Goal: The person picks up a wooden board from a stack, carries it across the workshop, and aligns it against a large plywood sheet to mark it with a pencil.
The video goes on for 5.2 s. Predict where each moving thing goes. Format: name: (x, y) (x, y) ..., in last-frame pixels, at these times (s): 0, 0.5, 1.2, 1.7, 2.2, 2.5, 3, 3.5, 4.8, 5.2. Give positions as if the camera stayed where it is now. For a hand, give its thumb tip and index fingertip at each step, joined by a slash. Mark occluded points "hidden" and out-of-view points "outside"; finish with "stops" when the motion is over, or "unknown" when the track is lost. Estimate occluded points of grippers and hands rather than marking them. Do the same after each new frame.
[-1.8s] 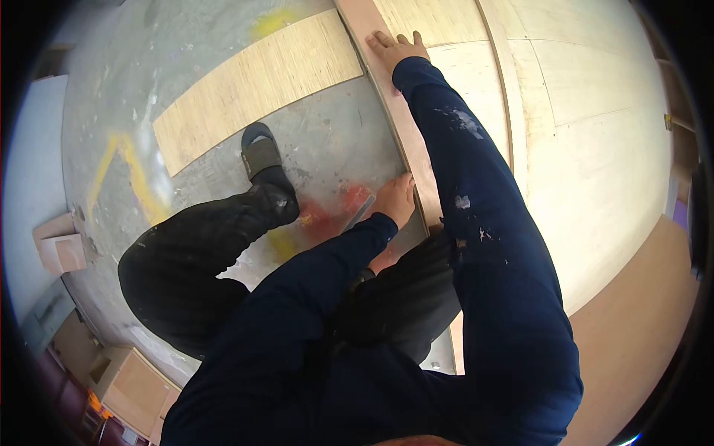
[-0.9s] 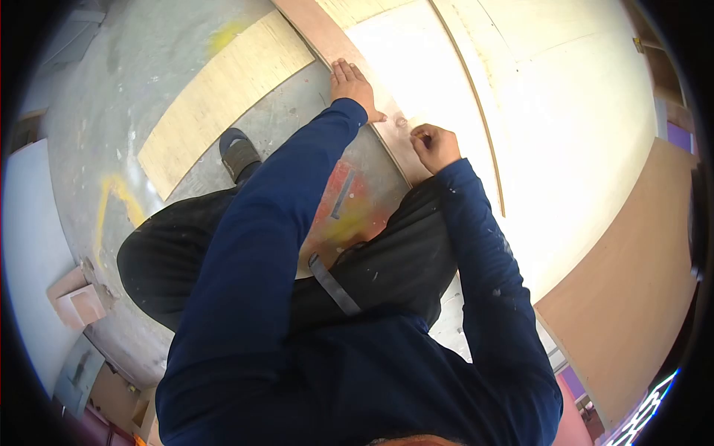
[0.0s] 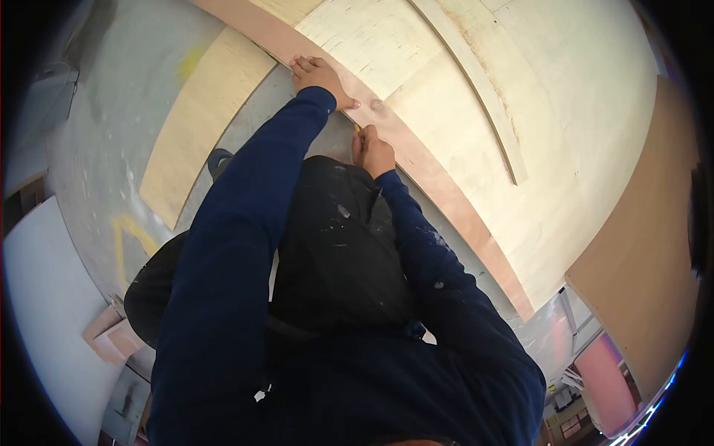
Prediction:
long reddish wooden strip: (371, 111) (373, 117) (423, 169) (418, 167) (421, 165) (424, 167) (422, 166) (422, 169) (362, 100) (362, 101)
yellow pencil: (358, 130) (415, 183) (485, 281) (481, 268) (497, 292) (508, 304) (484, 270) (475, 258) (482, 179) (483, 178)
left hand: (351, 100)/(307, 56) (352, 102)/(318, 59) (353, 104)/(327, 73) (353, 107)/(327, 81) (361, 108)/(337, 83) (365, 108)/(342, 84) (359, 110)/(337, 90) (356, 110)/(335, 94) (339, 94)/(341, 102) (309, 100)/(343, 103)
right hand: (354, 136)/(362, 135) (414, 185)/(419, 189) (488, 281)/(486, 280) (482, 267)/(480, 266) (498, 294)/(494, 291) (509, 305)/(507, 303) (485, 270)/(478, 269) (475, 262)/(472, 257) (475, 181)/(479, 177) (475, 182)/(479, 177)

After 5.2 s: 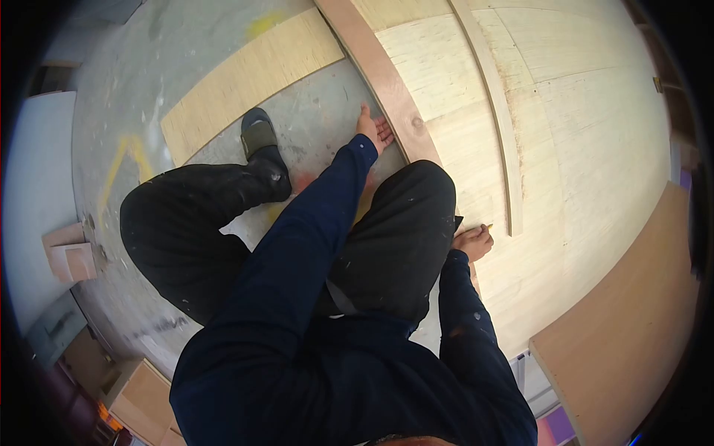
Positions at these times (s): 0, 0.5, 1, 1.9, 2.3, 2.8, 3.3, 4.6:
long reddish wooden strip: (406, 123) (405, 115) (394, 86) outside outside outside outside outside
yellow pencil: (488, 227) (486, 227) (466, 218) outside outside outside (410, 59) (418, 62)
left hand: (363, 102)/(390, 118) (336, 68)/(324, 64) (208, 87)/(204, 77) outside outside outside outside outside
right hand: (480, 228)/(484, 226) (471, 224)/(484, 225) (441, 236)/(467, 217) outside outside (336, 0)/outside (373, 74)/(404, 59) (377, 83)/(415, 63)

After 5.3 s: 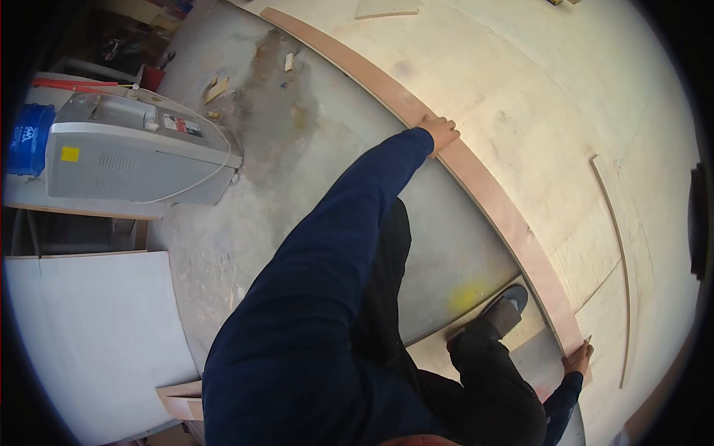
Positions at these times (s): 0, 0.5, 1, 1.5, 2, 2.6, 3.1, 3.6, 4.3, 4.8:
long reddish wooden strip: (486, 194) (486, 193) (473, 180) (517, 237) (522, 242) (523, 242) (523, 243) (524, 242) (516, 234) (520, 237)
left hand: (432, 152)/(454, 136) (450, 146)/(440, 113) (428, 132)/(427, 134) (425, 117)/(421, 121) (426, 115)/(422, 120) (423, 116)/(421, 117) (428, 116)/(424, 121) (427, 117)/(424, 122) (427, 120)/(427, 126) (433, 126)/(431, 130)

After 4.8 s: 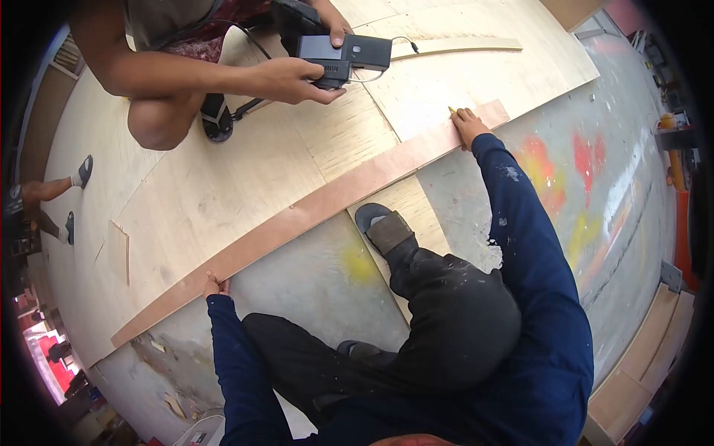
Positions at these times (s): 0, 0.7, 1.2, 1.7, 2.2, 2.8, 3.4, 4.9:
long reddish wooden strip: (299, 216) (298, 217) (298, 218) (297, 217) (298, 217) (298, 217) (298, 216) (245, 247)
yellow pencil: (452, 110) (452, 110) (452, 110) (452, 109) (452, 110) (452, 110) (450, 110) (419, 116)
right hand: (467, 145)/(453, 116) (467, 145)/(453, 114) (467, 145)/(452, 114) (466, 145)/(452, 115) (466, 146)/(451, 114) (465, 146)/(452, 114) (465, 145)/(451, 114) (430, 147)/(418, 117)

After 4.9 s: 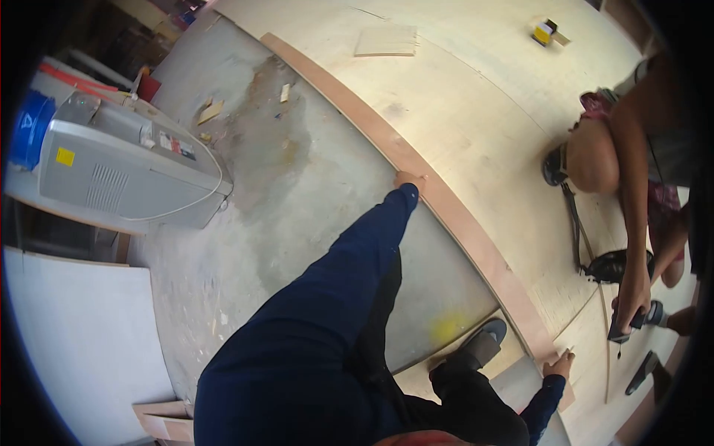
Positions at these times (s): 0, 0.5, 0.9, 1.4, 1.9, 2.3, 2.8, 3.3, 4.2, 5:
long reddish wooden strip: (446, 207) (436, 185) (401, 150) (401, 150) (401, 150) (381, 137) (380, 134) (378, 130) (381, 133) (380, 135)
yellow pencil: (570, 351) (514, 288) (489, 233) (415, 122) (390, 83) (389, 83) (389, 82) (389, 83) (390, 84) (425, 128)
left hand: (423, 176)/(416, 180) (427, 175)/(402, 179) (321, 244)/(324, 241) (281, 205)/(281, 205) (339, 121)/(338, 127) (337, 92)/(330, 111) (353, 90)/(324, 101) (350, 92)/(323, 101) (326, 126)/(348, 132) (386, 143)/(380, 152)
right hand: (548, 365)/(569, 350) (510, 314)/(513, 295) (505, 243)/(492, 245) (417, 132)/(416, 130) (388, 96)/(388, 87) (388, 95)/(386, 85) (388, 95)/(386, 85) (388, 95)/(387, 86) (388, 98)/(386, 89) (421, 149)/(421, 128)

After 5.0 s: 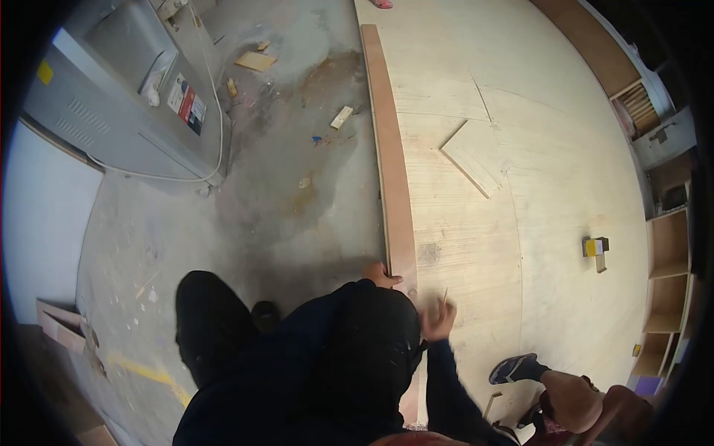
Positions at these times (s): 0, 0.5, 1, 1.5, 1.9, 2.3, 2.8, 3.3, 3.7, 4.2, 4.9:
long reddish wooden strip: (403, 268) (405, 326) (392, 273) (380, 225) (387, 224) (402, 221) (403, 192) (396, 171) stops
yellow pencil: (444, 299) (423, 411) (412, 423) (428, 432) (427, 429) (429, 396) (446, 346) (397, 407) (438, 374) (421, 357) (428, 345)
left hand: (402, 282)/(390, 279) (388, 323)/(419, 309) (382, 308)/(406, 311) (377, 265)/(399, 270) (363, 178)/(394, 180) (377, 208)/(426, 195) (399, 263)/(430, 265) (385, 228)/(418, 231) (377, 228)/(410, 232) (377, 227)/(407, 232) (380, 216)/(410, 214)
right hand: (426, 312)/(441, 298) (402, 412)/(420, 409) (386, 422)/(408, 420) (388, 438)/(425, 432) (396, 434)/(422, 431) (395, 400)/(421, 398) (403, 359)/(442, 347) (386, 409)/(397, 406) (400, 377)/(439, 372) (390, 367)/(418, 355) (394, 351)/(423, 343)

